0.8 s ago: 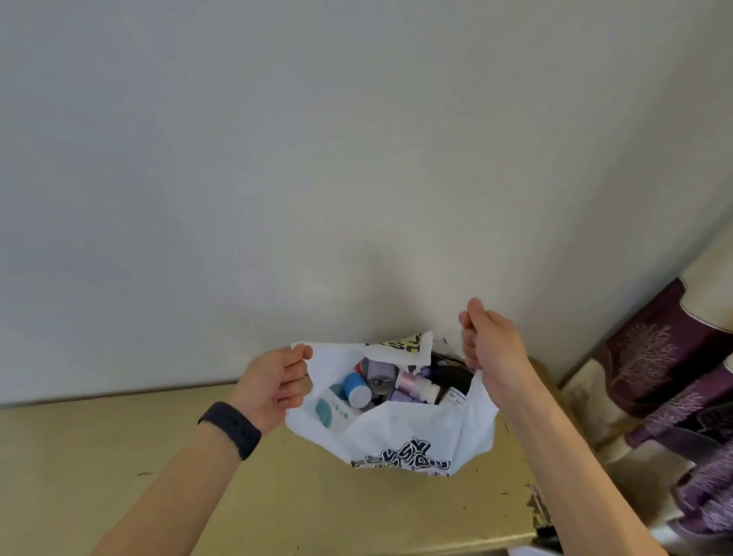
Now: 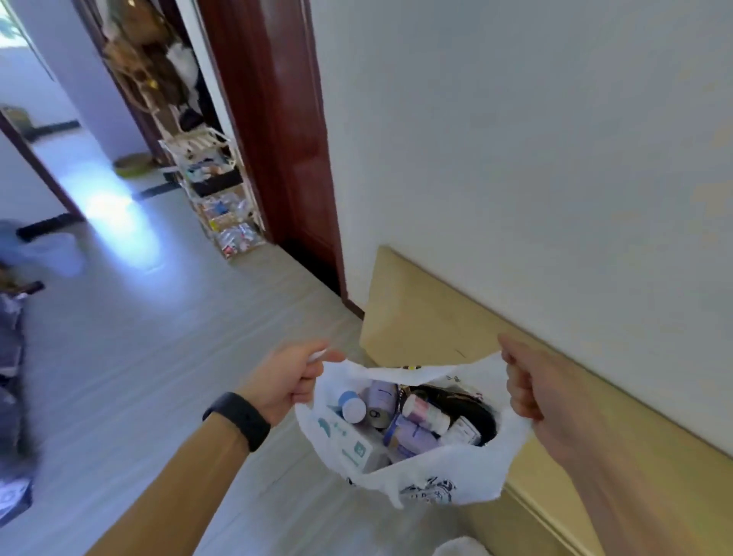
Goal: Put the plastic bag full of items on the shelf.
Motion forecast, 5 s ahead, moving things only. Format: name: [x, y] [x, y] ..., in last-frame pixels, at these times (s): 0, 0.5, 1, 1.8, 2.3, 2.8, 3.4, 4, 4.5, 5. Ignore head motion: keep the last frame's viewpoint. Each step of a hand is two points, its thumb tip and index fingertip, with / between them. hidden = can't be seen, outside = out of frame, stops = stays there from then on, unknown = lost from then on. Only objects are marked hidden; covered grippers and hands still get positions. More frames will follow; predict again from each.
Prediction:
white printed plastic bag of items: [410, 433] [182, 412] [171, 290] [126, 198] [114, 122] [133, 83] [133, 72] [146, 86] [162, 103] [166, 101]
left hand: [327, 338]/[342, 357] [122, 318]/[129, 326] [108, 255]/[114, 259] [99, 166]/[106, 175] [103, 86]/[108, 94] [125, 33]/[132, 46] [146, 30]/[150, 37] [151, 72]/[154, 64] [161, 93]/[170, 88] [171, 76]/[169, 82]
right hand: [500, 339]/[516, 362] [255, 304]/[251, 312] [204, 226]/[200, 238] [168, 165]/[162, 170] [138, 97]/[134, 99] [147, 50]/[140, 50] [157, 47]/[150, 46] [166, 74]/[167, 76] [169, 100]/[189, 99] [189, 93]/[193, 92]

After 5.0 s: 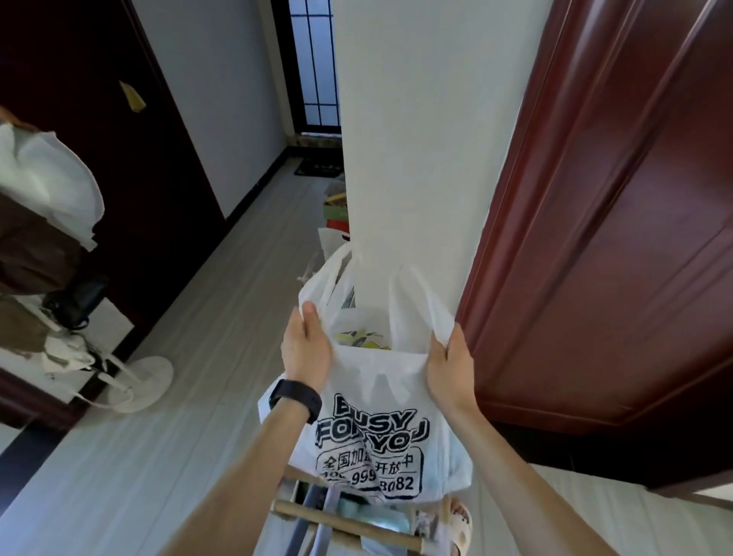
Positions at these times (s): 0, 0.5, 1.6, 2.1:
white printed plastic bag of items: [369, 413] [369, 430] stops
left hand: [307, 302]/[317, 327] [357, 368]/[371, 376] [376, 385]/[373, 359] [373, 378]/[374, 356]
right hand: [436, 340]/[432, 325] [404, 391]/[400, 369] [386, 374]/[388, 359] [405, 383]/[401, 359]

